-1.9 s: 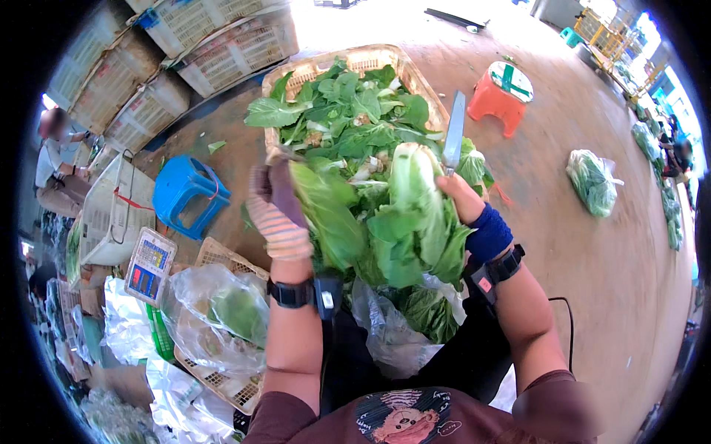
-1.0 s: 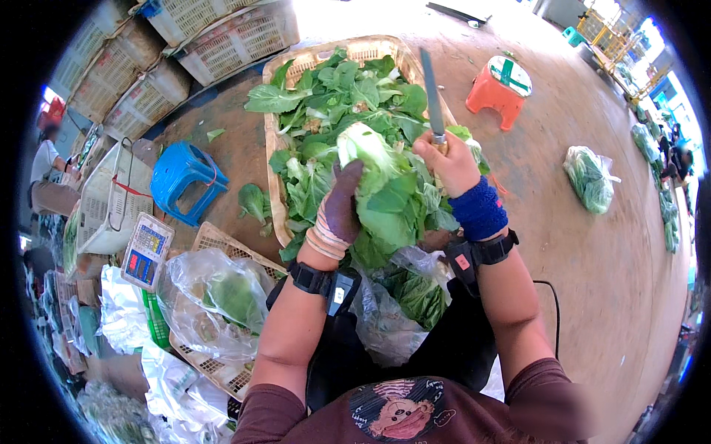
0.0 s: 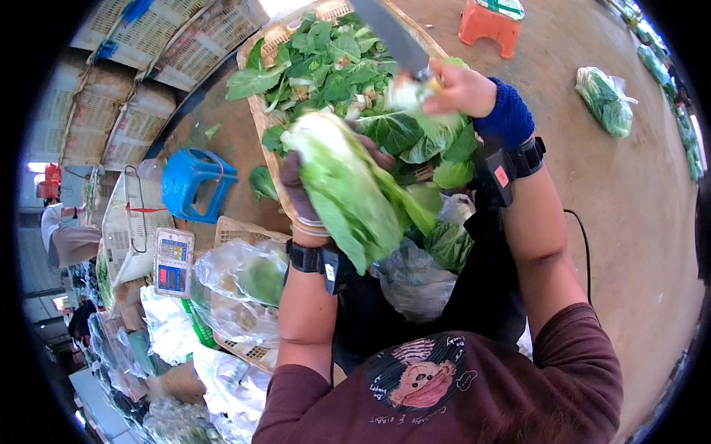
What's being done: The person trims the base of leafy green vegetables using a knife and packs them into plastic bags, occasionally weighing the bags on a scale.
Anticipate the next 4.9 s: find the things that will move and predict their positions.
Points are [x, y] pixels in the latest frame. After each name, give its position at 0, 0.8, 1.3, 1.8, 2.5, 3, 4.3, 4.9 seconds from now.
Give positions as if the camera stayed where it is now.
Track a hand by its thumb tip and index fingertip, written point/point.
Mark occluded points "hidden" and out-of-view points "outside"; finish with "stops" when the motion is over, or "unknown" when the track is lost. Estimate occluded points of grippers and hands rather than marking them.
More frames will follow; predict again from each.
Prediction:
kitchen knife: [400, 44] [372, 47] [431, 90] [447, 119] [487, 192] [503, 174] [498, 157] [473, 148]
head of leafy cabbage: [347, 186] [256, 193] [216, 366] [254, 293] stops
head of leafy cabbage: hidden hidden hidden hidden [447, 252] [456, 238] [447, 246] [438, 227]
clear plastic bag: [422, 266] [422, 266] [422, 266] [422, 266] [422, 266] [436, 258] [438, 241] [438, 239]
loose green leaf: [428, 117] [324, 141] hidden hidden hidden hidden hidden hidden
left hand: [282, 155]/[350, 124] [191, 208]/[211, 152] [201, 380]/[199, 354] [254, 264]/[253, 262] [210, 312]/[206, 306] [458, 230]/[448, 233] [449, 242]/[432, 222] [430, 244]/[416, 222]
right hand: [412, 121]/[393, 97] [369, 86]/[364, 99] [433, 110]/[432, 123] [448, 135]/[452, 143] [463, 228]/[476, 196] [490, 206]/[493, 202] [482, 194]/[485, 188] [466, 172]/[465, 162]

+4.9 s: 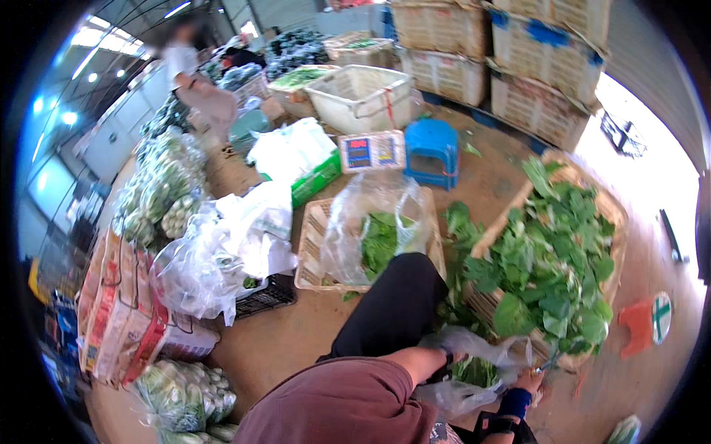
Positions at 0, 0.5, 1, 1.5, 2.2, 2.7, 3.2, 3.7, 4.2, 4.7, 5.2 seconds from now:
kitchen knife: [547, 364] [525, 364] [531, 372] [537, 380] [587, 362] [652, 326] [592, 264] [579, 260] [563, 246] [540, 241] [535, 260]
head of leafy cabbage: [475, 370] [462, 374] [448, 377] [472, 391] [518, 367] [550, 260] [560, 261] [520, 274] [494, 278] [494, 289] [504, 276]
clear plastic bag: [472, 372] [472, 370] [453, 375] [467, 369] [456, 353] stops
left hand: [462, 369]/[473, 351] [475, 384]/[487, 368] [460, 378]/[464, 368] [454, 391]/[492, 377] [506, 360]/[548, 313] [531, 222]/[544, 229] [550, 259]/[558, 229] [526, 267]/[540, 232] [514, 253]/[524, 242] [507, 283]/[517, 258] [519, 271]/[524, 244]
right hand: [526, 369]/[533, 365] [512, 377]/[521, 374] [487, 384]/[497, 382] [521, 394]/[530, 392] [533, 380]/[552, 377] [629, 302]/[632, 298] [554, 271]/[576, 275] [533, 282]/[546, 276] [530, 261]/[543, 265] [541, 271]/[550, 264] [546, 286]/[551, 275]

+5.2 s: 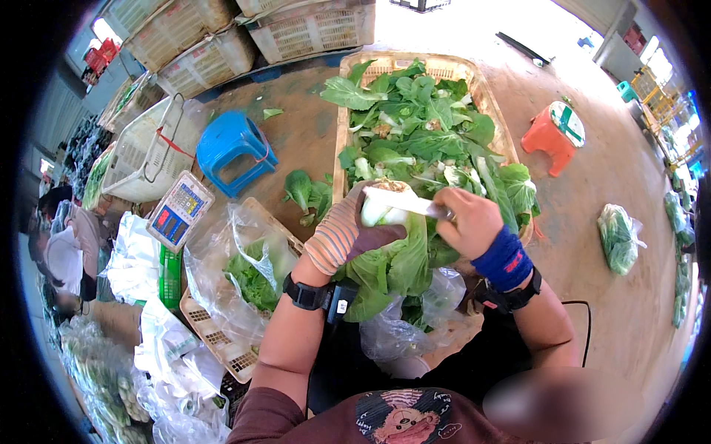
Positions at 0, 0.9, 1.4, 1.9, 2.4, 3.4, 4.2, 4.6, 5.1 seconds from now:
kitchen knife: [410, 203] [498, 175] [457, 197] [469, 154] [457, 154] [428, 155] [479, 114] [481, 110] [496, 101]
head of leafy cabbage: [389, 242] [404, 229] [410, 220] [422, 227] [491, 223] [401, 231] [401, 235] [402, 235] [330, 203]
large green leaf with white stalk: hidden hidden hidden hidden hidden [455, 264] [496, 211] [469, 166] hidden
left hand: [401, 232]/[385, 192] [417, 232]/[388, 183] [423, 193]/[410, 165] [383, 180]/[392, 177] [384, 137]/[370, 109] [398, 203]/[381, 168] [417, 215]/[398, 172] [422, 221]/[408, 178] [257, 188]/[295, 155]
right hand: [445, 221]/[441, 205] [502, 192]/[506, 191] [433, 215]/[452, 173] [439, 197]/[436, 181] [456, 184]/[441, 181] [417, 214]/[433, 190] [449, 164]/[440, 133] [472, 135]/[450, 123] [464, 122]/[459, 124]

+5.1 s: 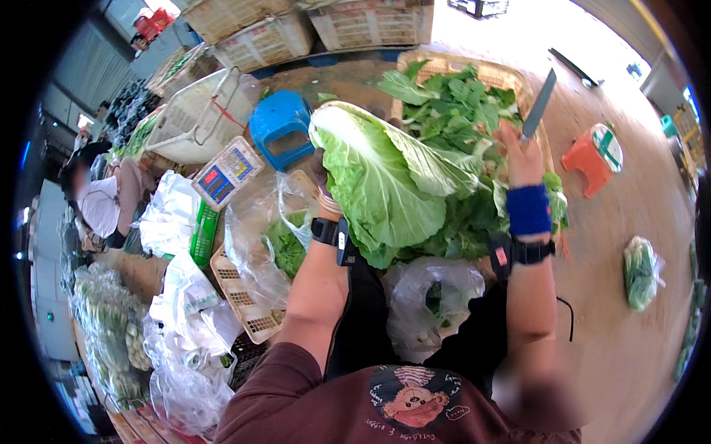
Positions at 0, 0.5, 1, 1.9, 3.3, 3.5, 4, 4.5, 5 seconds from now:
kitchen knife: [535, 111] [475, 135] [500, 123] [502, 122] [555, 182] [551, 183] [526, 179] [528, 182] [577, 220]
head of leafy cabbage: [378, 180] [414, 181] [434, 192] [442, 182] [283, 244] [270, 251] [261, 266] [267, 264] [267, 264]
left hand: [315, 156]/[351, 134] [405, 148]/[393, 129] [432, 160]/[418, 135] [400, 158]/[412, 140] [265, 256]/[279, 240] [261, 265]/[271, 255] [247, 277]/[249, 280] [175, 268]/[144, 283] [215, 240]/[181, 223]
right hand: [505, 126]/[501, 128] [440, 174]/[453, 147] [461, 156]/[477, 166] [468, 172]/[465, 157] [544, 179]/[534, 180] [539, 184]/[531, 187] [524, 180]/[517, 184] [515, 190]/[506, 196] [551, 235]/[544, 234]

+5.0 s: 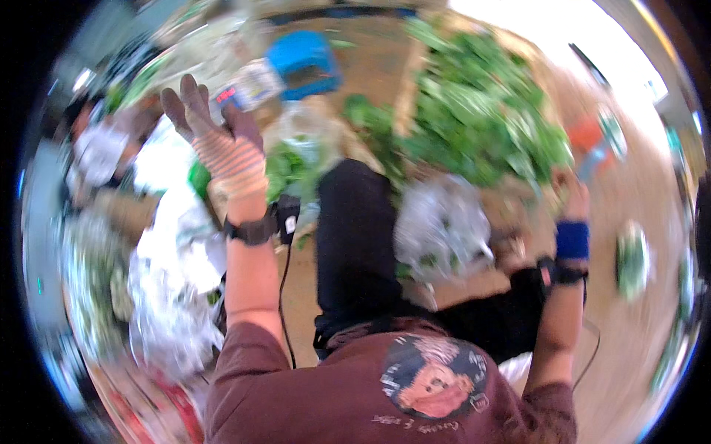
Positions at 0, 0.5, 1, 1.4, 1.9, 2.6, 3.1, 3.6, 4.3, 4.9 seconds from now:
kitchen knife: [589, 166] [478, 253] [520, 223] [527, 225] [550, 224] [526, 197] [537, 226] [544, 249] [510, 88] [516, 98]
head of leafy cabbage: hidden [445, 251] [436, 231] [444, 236] [454, 243] [473, 264] [412, 223] [392, 90] [486, 124] [460, 130]
clear plastic bag: [441, 228] [451, 227] [477, 215] [489, 205] [496, 205] [450, 223] [476, 239] [447, 245] stops
left hand: [244, 100]/[215, 70] [454, 246]/[453, 235] [464, 238]/[460, 231] [459, 250]/[456, 241] [473, 234]/[471, 228] [469, 226]/[482, 226] [401, 202]/[399, 176] [321, 74]/[366, 52] [462, 77]/[483, 83] [471, 110]/[466, 95]
right hand: [565, 174]/[557, 176] [469, 252]/[481, 246] [493, 237]/[497, 240] [503, 235]/[506, 227] [523, 227]/[527, 228] [511, 219]/[509, 218] [511, 255]/[516, 253] [528, 266]/[533, 266] [492, 94]/[507, 89] [513, 109]/[507, 95]

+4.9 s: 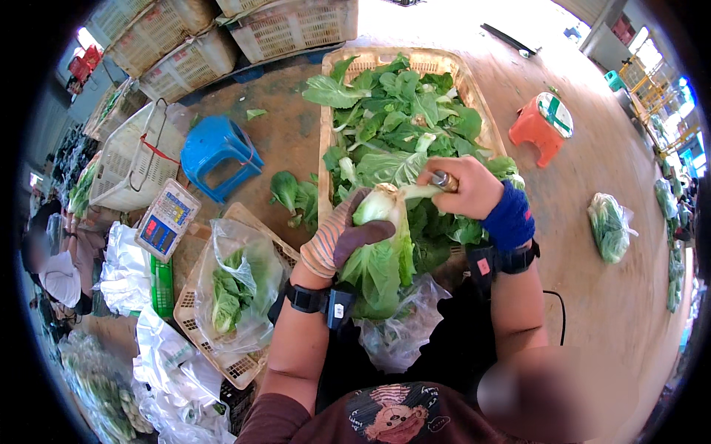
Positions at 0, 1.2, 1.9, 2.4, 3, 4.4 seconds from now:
kitchen knife: [438, 178] [446, 142] [465, 166] [478, 149] [480, 157] hidden
head of leafy cabbage: [380, 246] [383, 225] [458, 263] [447, 215] [376, 209] [274, 237]
loose green leaf: hidden hidden [392, 233] [356, 197] hidden hidden
left hand: [386, 223]/[379, 191] [398, 200]/[379, 177] [406, 195]/[414, 176] [430, 212]/[423, 169] [306, 195]/[360, 163] [251, 314]/[246, 307]
right hand: [437, 195]/[427, 176] [418, 193]/[431, 174] [458, 226]/[444, 219] [448, 193]/[467, 178] [473, 171]/[473, 172] [274, 242]/[267, 213]

